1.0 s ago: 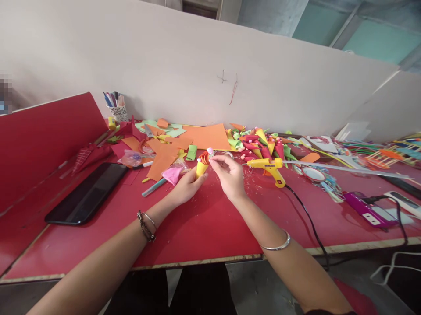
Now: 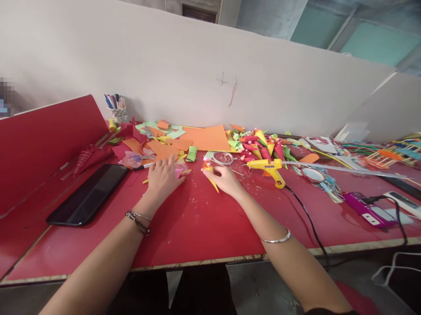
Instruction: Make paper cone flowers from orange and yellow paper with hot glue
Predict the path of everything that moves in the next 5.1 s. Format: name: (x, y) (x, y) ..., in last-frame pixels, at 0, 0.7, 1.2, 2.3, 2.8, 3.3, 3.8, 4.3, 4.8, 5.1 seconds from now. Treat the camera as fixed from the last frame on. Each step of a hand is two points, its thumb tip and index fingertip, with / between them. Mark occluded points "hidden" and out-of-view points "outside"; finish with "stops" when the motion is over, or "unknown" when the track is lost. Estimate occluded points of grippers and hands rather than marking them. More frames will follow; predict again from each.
yellow paper cone flower: (211, 178) (211, 187) (211, 187) (213, 179) (212, 171) (207, 166) (202, 160) (209, 163) stops
small plastic bag of pink beads: (178, 171) (194, 171) (197, 176) (168, 168) stops
left hand: (184, 175)/(175, 156) (195, 175)/(201, 157) (198, 179)/(206, 164) (217, 181)/(211, 171) (212, 177)/(211, 169) unknown
right hand: (205, 172)/(210, 180) (207, 171)/(201, 170) (203, 176)/(202, 184) (223, 157)/(222, 167) (223, 157)/(223, 156) (222, 158)/(221, 159) (221, 158)/(221, 155) (222, 158)/(220, 155) (225, 156)/(223, 152) (226, 156)/(226, 150)

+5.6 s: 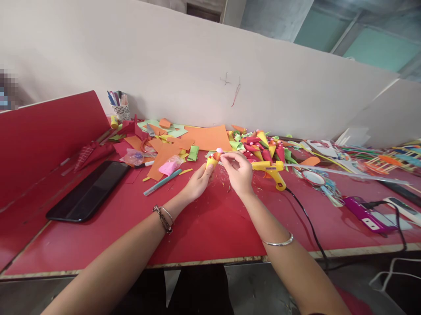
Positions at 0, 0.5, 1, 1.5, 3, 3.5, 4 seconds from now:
yellow paper cone flower: (212, 163) (212, 163) (209, 161) (212, 161) (202, 174) stops
small plastic bag of pink beads: (170, 166) (170, 166) (170, 166) (170, 166) (170, 166) (173, 157) (187, 160)
left hand: (214, 164)/(211, 174) (214, 165)/(212, 174) (213, 163)/(210, 172) (213, 162)/(213, 174) (199, 158)/(201, 159) (183, 165)/(173, 156) (190, 164)/(189, 154)
right hand: (224, 158)/(222, 157) (227, 156)/(225, 155) (224, 162)/(215, 153) (220, 160)/(218, 154) (218, 163)/(216, 164) (214, 166)/(211, 167) (211, 167)/(205, 161)

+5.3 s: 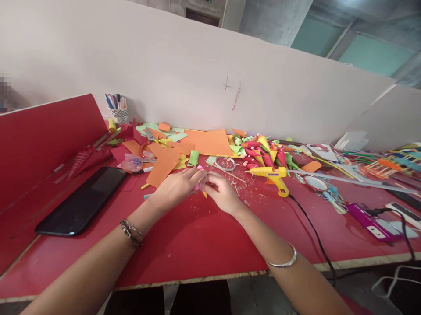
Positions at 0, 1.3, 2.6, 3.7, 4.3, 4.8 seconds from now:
yellow paper cone flower: (204, 192) (198, 169) (204, 166) (206, 162) (209, 162) (210, 162)
small plastic bag of pink beads: (199, 181) (164, 170) stops
left hand: (199, 186)/(204, 176) (200, 192)/(198, 191) (200, 181)/(196, 182) (212, 181)/(205, 183) (217, 186)/(210, 188) (216, 187)/(210, 188)
right hand: (201, 185)/(200, 189) (215, 171)/(213, 171) (224, 165)/(221, 164) (217, 170)/(215, 170) (213, 174)/(213, 171) (214, 174)/(212, 172)

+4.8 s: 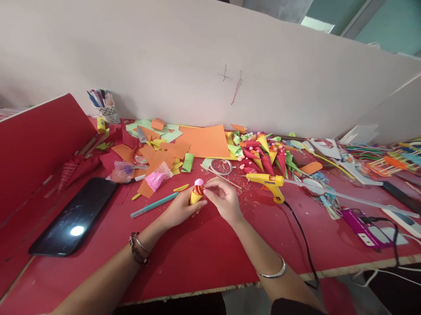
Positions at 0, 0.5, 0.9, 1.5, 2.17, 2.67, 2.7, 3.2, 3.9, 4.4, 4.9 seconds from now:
yellow paper cone flower: (196, 195) (192, 194) (196, 202) (250, 148) (268, 143) hidden hidden hidden hidden hidden hidden
large orange paper sheet: (203, 141) (203, 141) (203, 141) (203, 141) (203, 141) (203, 141) (203, 141) (202, 141) (201, 134) (225, 60) (263, 214)
teal pen: (155, 205) (155, 205) (155, 205) (155, 205) (155, 205) (155, 205) (155, 205) (155, 205) (155, 205) (155, 205) (163, 200)
left hand: (208, 202)/(203, 201) (204, 201)/(197, 216) (207, 218)/(206, 220) (209, 212)/(209, 210) (208, 211)/(208, 211) (208, 212)/(210, 214) (208, 212)/(210, 214) (204, 218)/(211, 220) (203, 217)/(210, 219) (184, 210)/(195, 198) (162, 200)/(168, 192)
right hand: (206, 190)/(204, 188) (207, 192)/(200, 179) (198, 211)/(189, 197) (245, 153)/(246, 145) (268, 141)/(271, 141) unknown

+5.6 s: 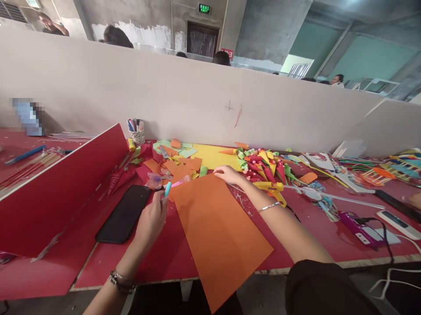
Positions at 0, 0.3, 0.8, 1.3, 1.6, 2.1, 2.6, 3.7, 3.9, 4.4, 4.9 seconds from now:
large orange paper sheet: (219, 232) (218, 229) (218, 229) (218, 229) (218, 229) (218, 229) (218, 228) (222, 220) (222, 220) (219, 222) (217, 226)
teal pen: (166, 192) (191, 210) (224, 247) (243, 225) (249, 225) (244, 222) (217, 248) (230, 245) (230, 252) (269, 222) (212, 220)
left hand: (170, 199)/(169, 195) (191, 219)/(194, 220) (207, 258)/(200, 263) (137, 221)/(136, 207) (113, 227)/(110, 210) (115, 225)/(109, 208) (164, 228)/(167, 205) (208, 260)/(199, 263) (211, 270)/(202, 268) (171, 240)/(176, 238) (175, 243)/(180, 234)
right hand: (216, 174)/(213, 176) (211, 194)/(206, 188) (203, 250)/(214, 254) (235, 219)/(226, 228) (240, 219)/(232, 225) (234, 216)/(226, 212) (208, 263)/(209, 246) (207, 249)/(205, 261) (206, 253)/(205, 262) (259, 215)/(256, 209) (211, 217)/(211, 223)

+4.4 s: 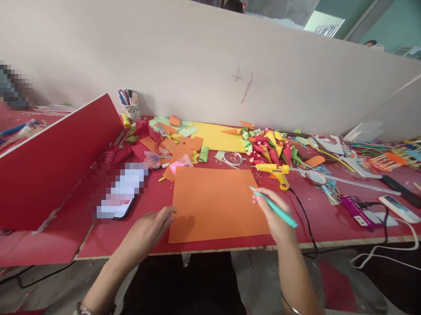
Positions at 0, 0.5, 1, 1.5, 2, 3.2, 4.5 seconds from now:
large orange paper sheet: (218, 203) (215, 206) (213, 209) (211, 212) (212, 215) (211, 215) (206, 191)
teal pen: (274, 207) (212, 203) (202, 192) (220, 196) (211, 189) (236, 192) (224, 188)
left hand: (169, 219)/(174, 216) (173, 220)/(178, 212) (173, 225)/(172, 215) (174, 232)/(172, 223) (177, 238)/(174, 231) (177, 236)/(173, 230) (168, 163)/(169, 154)
right hand: (261, 197)/(258, 191) (209, 198)/(210, 204) (200, 187)/(198, 193) (221, 193)/(216, 193) (211, 188)/(209, 188) (235, 191)/(233, 189) (225, 188)/(219, 185)

